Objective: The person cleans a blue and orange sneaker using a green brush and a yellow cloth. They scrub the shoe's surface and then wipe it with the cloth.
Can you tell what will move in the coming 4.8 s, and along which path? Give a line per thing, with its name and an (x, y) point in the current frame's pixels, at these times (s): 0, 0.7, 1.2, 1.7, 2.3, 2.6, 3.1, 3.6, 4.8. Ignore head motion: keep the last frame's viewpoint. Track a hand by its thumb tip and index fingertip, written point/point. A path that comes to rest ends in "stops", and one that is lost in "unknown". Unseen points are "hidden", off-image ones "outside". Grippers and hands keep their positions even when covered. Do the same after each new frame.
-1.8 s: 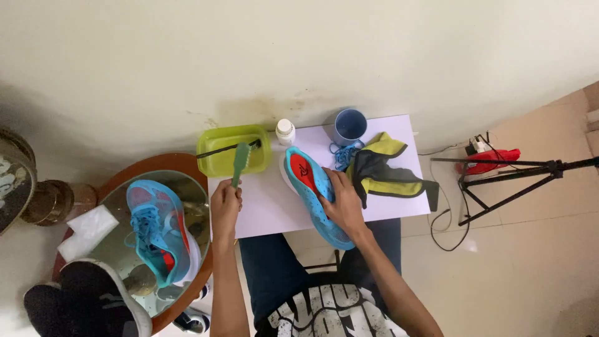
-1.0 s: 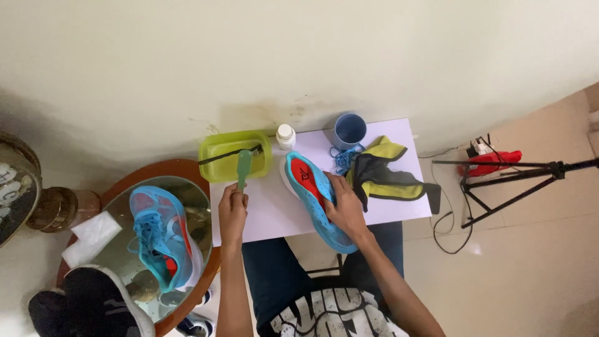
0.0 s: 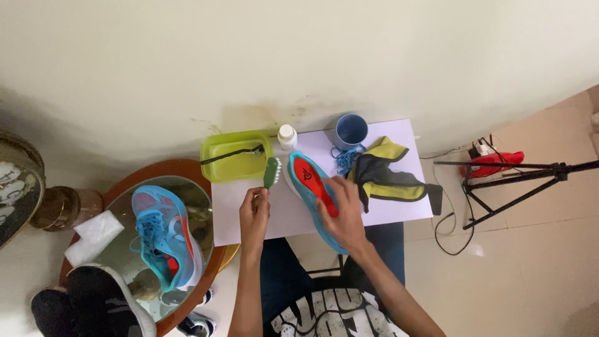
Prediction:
green scrub brush: (271, 176) (276, 180) (274, 182) (279, 184) (283, 186) (288, 190) (286, 193) (311, 204) (294, 204)
left hand: (264, 190)/(272, 195) (271, 196)/(278, 199) (265, 197)/(272, 198) (271, 190)/(274, 193) (275, 188)/(272, 191) (281, 191)/(277, 194) (278, 192)/(274, 192) (301, 199)/(296, 201) (284, 198)/(278, 204)
right hand: (318, 200)/(322, 180) (327, 183)/(327, 196) (323, 172)/(324, 190) (345, 209)/(350, 173) (330, 216)/(331, 178) (333, 184)/(328, 180) (328, 182)/(322, 181) (323, 180)/(318, 181) (315, 187)/(314, 185)

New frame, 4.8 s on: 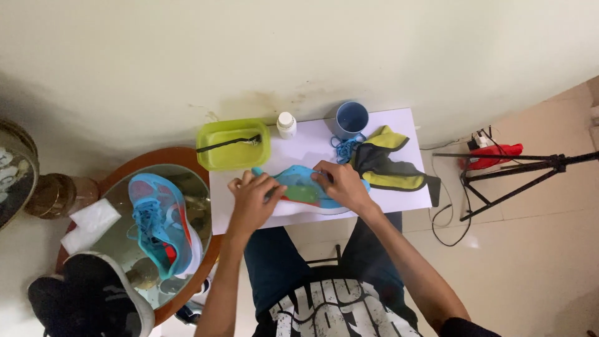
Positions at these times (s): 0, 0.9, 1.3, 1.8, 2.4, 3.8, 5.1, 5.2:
green scrub brush: (295, 193) (286, 191) (275, 187) (299, 190) (279, 185) (287, 173) (280, 175) (289, 178)
left hand: (285, 186)/(278, 192) (277, 187)/(270, 191) (267, 183)/(259, 188) (293, 184)/(292, 181) (267, 183)/(268, 179) (274, 170)/(276, 168) (271, 173)/(268, 173) (282, 176)/(277, 174)
right hand: (316, 176)/(315, 173) (312, 171)/(309, 169) (310, 171)/(307, 168) (313, 168)/(309, 166) (315, 167)/(310, 166) (324, 159)/(307, 164) (319, 168)/(310, 165) (320, 167)/(310, 166)

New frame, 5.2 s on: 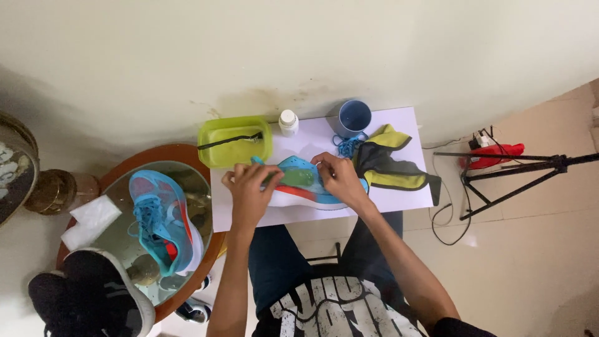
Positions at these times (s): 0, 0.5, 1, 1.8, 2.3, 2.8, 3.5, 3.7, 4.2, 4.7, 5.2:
green scrub brush: (291, 177) (292, 179) (274, 169) (299, 187) (295, 183) (291, 180) (297, 186) (306, 188) (299, 183) (286, 176) (302, 186)
left hand: (284, 174)/(279, 172) (283, 174)/(283, 174) (265, 169)/(260, 166) (294, 199)/(291, 202) (290, 193)/(286, 197) (286, 192)/(285, 195) (293, 197)/(290, 200) (302, 199)/(298, 202) (297, 197)/(296, 200) (284, 188)/(283, 189) (297, 195)/(294, 195)

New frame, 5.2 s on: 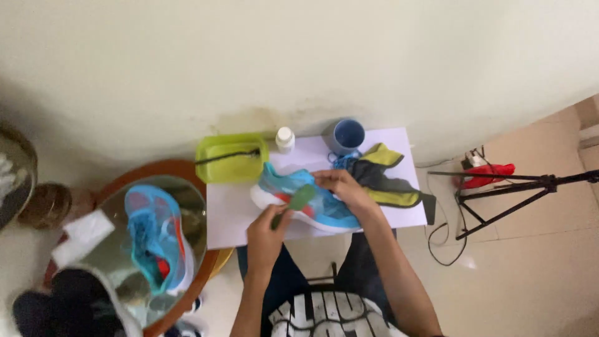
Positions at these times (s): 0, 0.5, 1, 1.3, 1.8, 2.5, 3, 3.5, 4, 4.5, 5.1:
green scrub brush: (298, 201) (320, 209) (308, 199) (311, 199) (294, 185) (302, 196) (317, 193) (301, 189) (310, 198) (293, 191) (314, 199)
left hand: (292, 210)/(289, 210) (317, 219)/(312, 218) (304, 211)/(301, 210) (314, 209)/(308, 205) (292, 199)/(289, 198) (297, 209)/(296, 208) (315, 210)/(314, 206) (297, 203)/(296, 201) (304, 213)/(304, 210) (289, 204)/(288, 202) (307, 214)/(308, 210)
right hand: (311, 181)/(306, 176) (318, 182)/(314, 175) (322, 175)/(313, 171) (324, 176)/(316, 174) (327, 179)/(318, 175) (326, 195)/(313, 174) (328, 193)/(316, 175) stops

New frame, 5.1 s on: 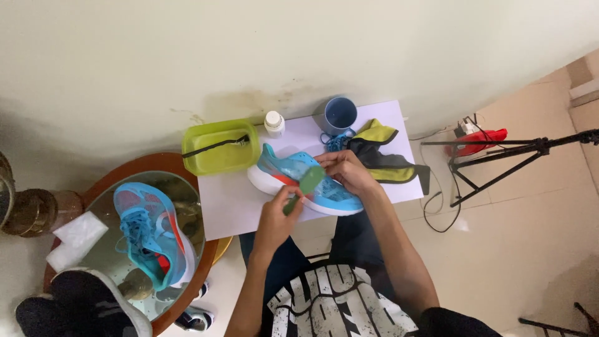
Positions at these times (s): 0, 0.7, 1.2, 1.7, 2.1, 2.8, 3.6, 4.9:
green scrub brush: (308, 184) (312, 191) (302, 180) (293, 180) (290, 172) (297, 176) (299, 176) (291, 183)
left hand: (302, 201)/(302, 196) (306, 206)/(305, 203) (296, 196)/(295, 193) (287, 196)/(286, 193) (288, 186)/(285, 183) (295, 193)/(292, 190) (296, 190)/(290, 190) (288, 201)/(284, 199)
right hand: (322, 175)/(311, 160) (324, 173)/(314, 157) (322, 171)/(313, 157) (325, 171)/(317, 158) (316, 168)/(309, 158) (314, 166)/(306, 156) (319, 165)/(313, 157) (320, 166)/(317, 156)

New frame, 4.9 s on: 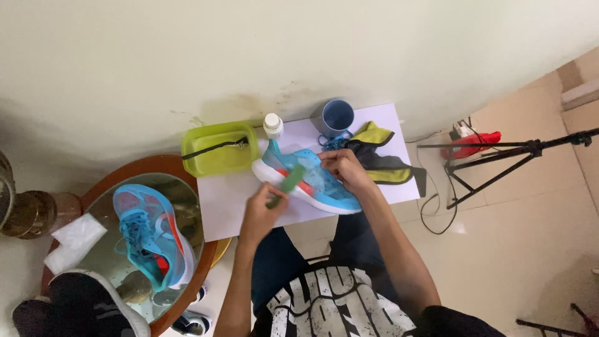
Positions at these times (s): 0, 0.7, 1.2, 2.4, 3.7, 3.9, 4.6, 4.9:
green scrub brush: (290, 183) (267, 175) (279, 164) (284, 169) (304, 182) (298, 181) (303, 166) (299, 164)
blue and orange unlaced sneaker: (307, 181) (309, 181) (312, 174) (311, 176) (313, 178) (313, 178) (319, 178) (319, 178)
left hand: (287, 200)/(283, 198) (256, 176)/(255, 178) (267, 158)/(268, 162) (271, 159)/(271, 164) (291, 172)/(287, 178) (285, 174)/(286, 178) (290, 163)/(289, 167) (286, 161)/(285, 164)
right hand: (319, 166)/(315, 156) (328, 169)/(321, 177) (326, 157)/(327, 166) (329, 159)/(319, 154) (328, 162)/(317, 154) (330, 162)/(319, 153) (331, 162)/(321, 163) (332, 158)/(321, 160)

